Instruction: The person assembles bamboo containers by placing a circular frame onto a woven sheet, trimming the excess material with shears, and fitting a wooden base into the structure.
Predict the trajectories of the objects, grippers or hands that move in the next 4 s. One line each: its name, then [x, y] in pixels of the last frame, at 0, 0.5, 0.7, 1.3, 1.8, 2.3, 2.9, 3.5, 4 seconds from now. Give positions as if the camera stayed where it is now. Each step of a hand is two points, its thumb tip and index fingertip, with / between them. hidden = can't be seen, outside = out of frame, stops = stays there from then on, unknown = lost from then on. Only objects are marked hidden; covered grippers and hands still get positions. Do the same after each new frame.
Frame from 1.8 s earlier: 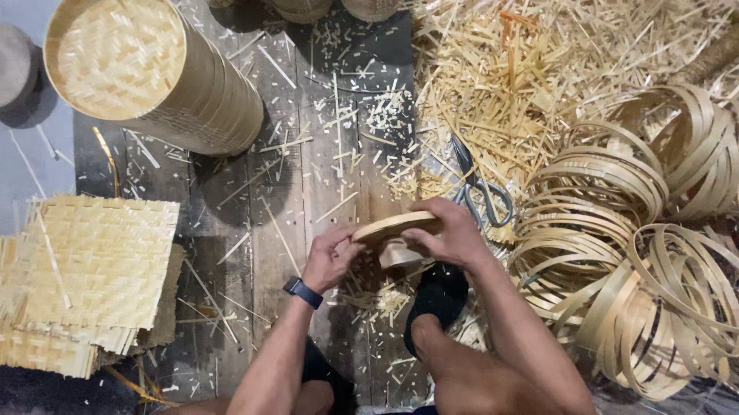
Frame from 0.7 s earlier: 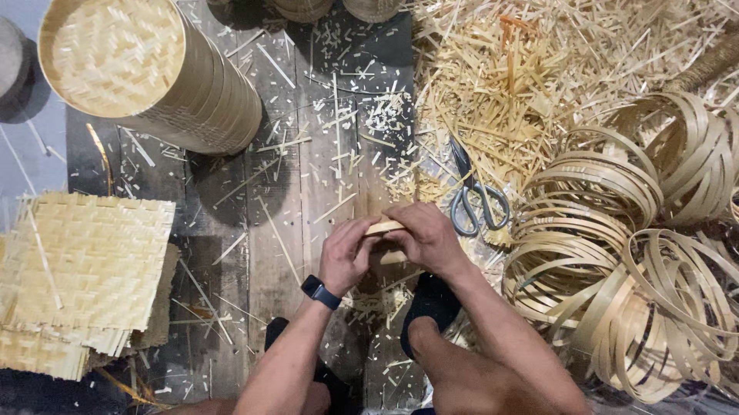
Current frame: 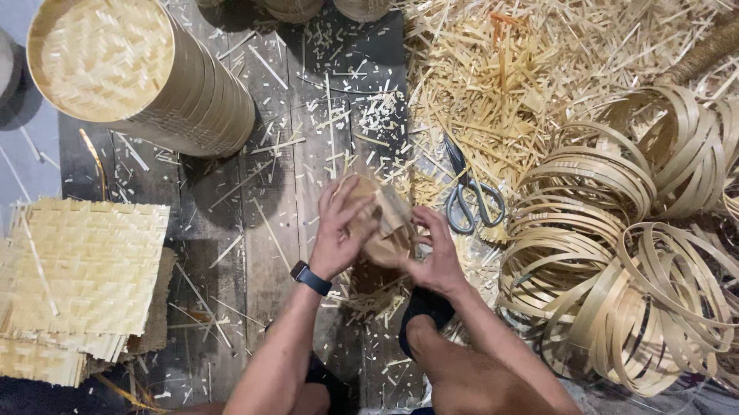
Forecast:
round woven bamboo tray: [372, 226] [376, 228] [381, 235] [375, 235] [376, 226] [368, 219] [379, 209] [387, 204] [379, 213]
wooden disc mold with block handle: [380, 222] [377, 212] hidden hidden hidden [382, 224] [387, 213] [397, 210] [391, 217]
left hand: [377, 226]/[371, 194] [343, 206]/[341, 184] [356, 212]/[344, 200] [370, 225]/[349, 196] [349, 198]/[342, 205] [356, 206]/[354, 185] [361, 195]/[359, 191] [372, 200]/[370, 186] [370, 190]/[369, 194]
right hand: [395, 256]/[415, 211] [403, 243]/[407, 223] [403, 213]/[408, 205] [374, 234]/[388, 199] [391, 222]/[402, 196] [387, 229]/[425, 197] [389, 227]/[408, 214] [392, 221]/[418, 204] [385, 239]/[407, 212]

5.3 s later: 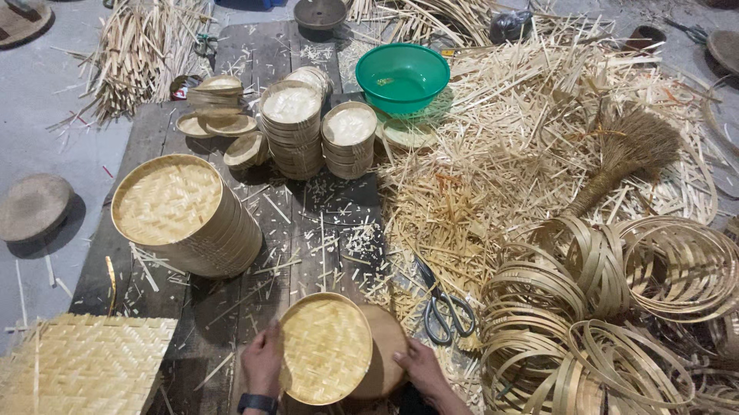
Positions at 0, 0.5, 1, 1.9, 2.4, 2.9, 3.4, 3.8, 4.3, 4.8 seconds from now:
round woven bamboo tray: [324, 348] [344, 340] [340, 335] [250, 202] [147, 183] [129, 193] [130, 190] [120, 193] [126, 187] [128, 190]
wooden disc mold with block handle: [375, 352] hidden hidden [335, 329] stops
left hand: [274, 323]/[281, 328] [299, 339]/[297, 337] [333, 355]/[323, 341] [244, 264]/[258, 251] [191, 241]/[193, 224] [189, 208]/[192, 208] [156, 234]/[157, 226] [156, 227]/[156, 233] [160, 230]/[164, 221] [163, 238]/[166, 220]
right hand: [397, 353]/[396, 340] [387, 337]/[388, 327] [382, 349]/[385, 346] [394, 359]/[395, 360] [388, 358]/[389, 360] stops

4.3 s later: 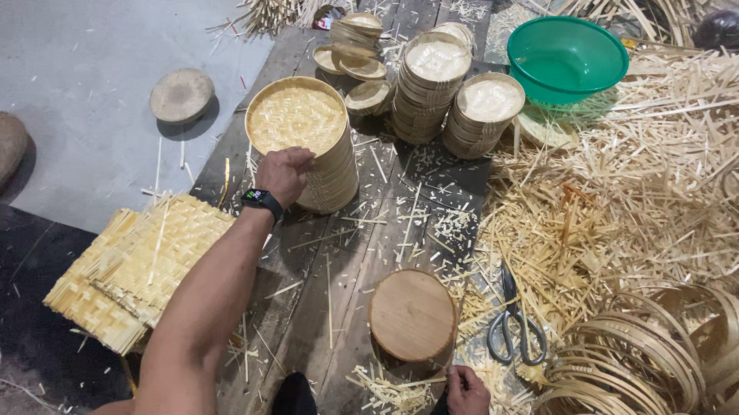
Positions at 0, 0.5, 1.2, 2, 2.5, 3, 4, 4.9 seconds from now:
round woven bamboo tray: [297, 119] [295, 122] [312, 150] stops
square woven bamboo sheet: [167, 254] [167, 254] [167, 254] [230, 257] [410, 333] [409, 334] [406, 332] [414, 329]
left hand: [307, 166]/[313, 159] [305, 173]/[312, 159] [287, 200]/[255, 160] [236, 275]/[242, 265] [395, 387]/[398, 364] [371, 326]/[363, 321] [388, 378]/[389, 383] [525, 339]/[521, 347]
right hand: [450, 367]/[451, 369] [450, 368]/[452, 368] [451, 369]/[452, 370] [450, 371]/[447, 374] [448, 356]/[454, 354] [449, 354]/[453, 356] [484, 360]/[492, 357] outside/[670, 401]

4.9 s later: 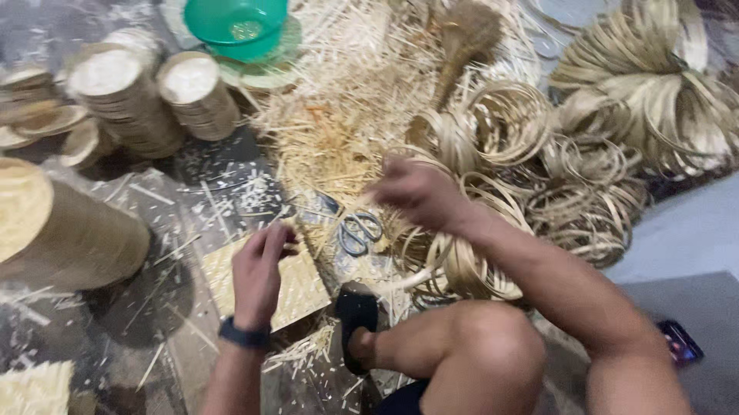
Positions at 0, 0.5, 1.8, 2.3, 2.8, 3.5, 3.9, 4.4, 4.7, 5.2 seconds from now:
square woven bamboo sheet: [266, 280] [266, 280] [266, 280] [266, 280] [266, 280] [266, 280] [266, 280] [252, 272] [265, 270] [259, 281]
bamboo ring frame: [413, 244] [303, 347] [245, 307] [257, 298] [259, 289] [264, 291] [263, 287] [256, 279] [263, 280] [257, 280]
left hand: [278, 228]/[293, 233] [188, 275]/[219, 319] [165, 289]/[169, 309] [197, 299]/[196, 300] [217, 306]/[210, 307] [222, 309]/[214, 310] [221, 308]/[214, 309] [228, 262]/[218, 253] [241, 253]/[238, 249] [238, 245]/[237, 247]
right hand: [378, 204]/[366, 194] [229, 312]/[245, 307] [266, 230]/[280, 253] [286, 263]/[292, 255] [293, 265]/[298, 259] [297, 265]/[301, 261] [298, 261]/[302, 257] [255, 326]/[243, 277] [256, 336]/[242, 301] [246, 242]/[244, 235]

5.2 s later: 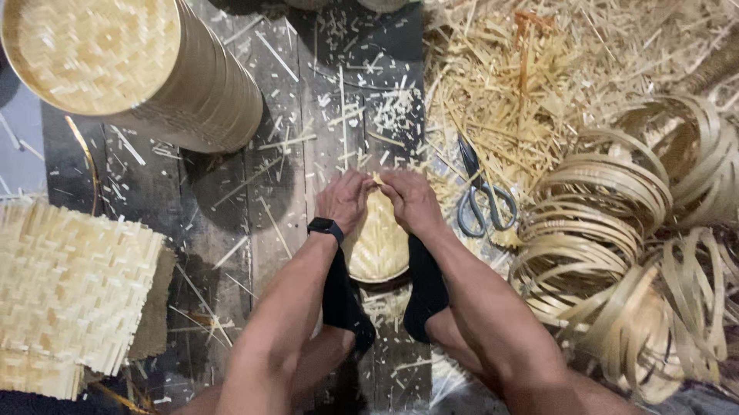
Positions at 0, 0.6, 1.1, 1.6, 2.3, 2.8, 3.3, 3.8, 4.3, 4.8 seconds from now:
wooden disc mold with block handle: hidden hidden hidden hidden hidden hidden hidden hidden [384, 233] [368, 238]
left hand: [370, 182]/[366, 181] [369, 177]/[359, 189] [368, 182]/[357, 182] [329, 216]/[324, 218] [326, 220]/[323, 213] [324, 219]/[323, 217] [324, 224]/[323, 231] [319, 229]/[323, 230] [352, 221]/[339, 193] [353, 272]/[347, 255]
right hand: [384, 189]/[385, 177] [390, 182]/[403, 188] [380, 170]/[378, 185] [336, 190]/[358, 188] [329, 211]/[345, 203] [330, 211]/[344, 203] [323, 209]/[338, 204] [314, 218]/[335, 207] [543, 224]/[552, 227] [467, 226]/[486, 210]

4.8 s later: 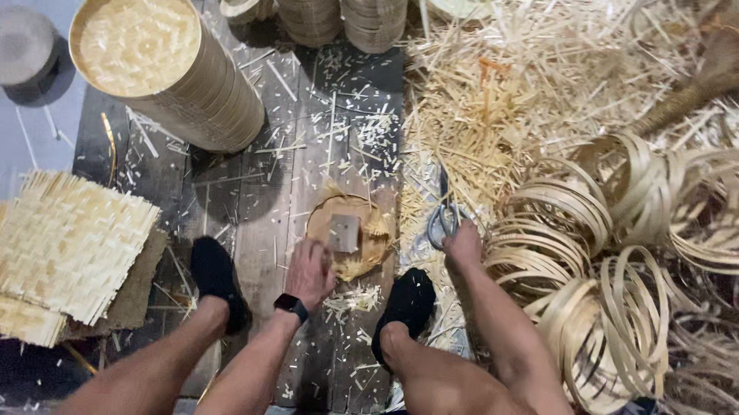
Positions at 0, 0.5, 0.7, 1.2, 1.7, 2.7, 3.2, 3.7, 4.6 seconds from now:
wooden disc mold with block handle: [348, 235] [349, 218] [353, 235] [352, 233] [357, 234] [357, 236] [354, 240] [355, 242] [353, 247]
square woven bamboo sheet: [351, 239] [345, 218] [354, 235] [352, 234] [358, 237] [357, 238] [353, 241] stops
bamboo ring frame: [349, 237] [349, 219] [353, 237] [352, 235] [357, 235] [357, 237] [354, 241] [355, 243] [353, 247]
dark metal shears: [446, 210] [446, 225] [451, 218] [400, 246] [412, 235] [412, 229] [407, 227] [413, 232] [411, 233]
left hand: [331, 265]/[327, 248] [365, 243]/[350, 203] [363, 253]/[374, 220] [371, 251]/[357, 212] [376, 253]/[352, 208] [362, 260]/[365, 214] [361, 266]/[370, 222] [360, 259]/[354, 218] [352, 268]/[370, 232]
right hand: [446, 238]/[465, 225] [433, 248]/[437, 250] [429, 243]/[433, 239] [395, 262]/[399, 270] [419, 252]/[441, 238] [421, 245]/[433, 232] [422, 240]/[438, 234] [429, 242]/[439, 233] [420, 237]/[436, 233]

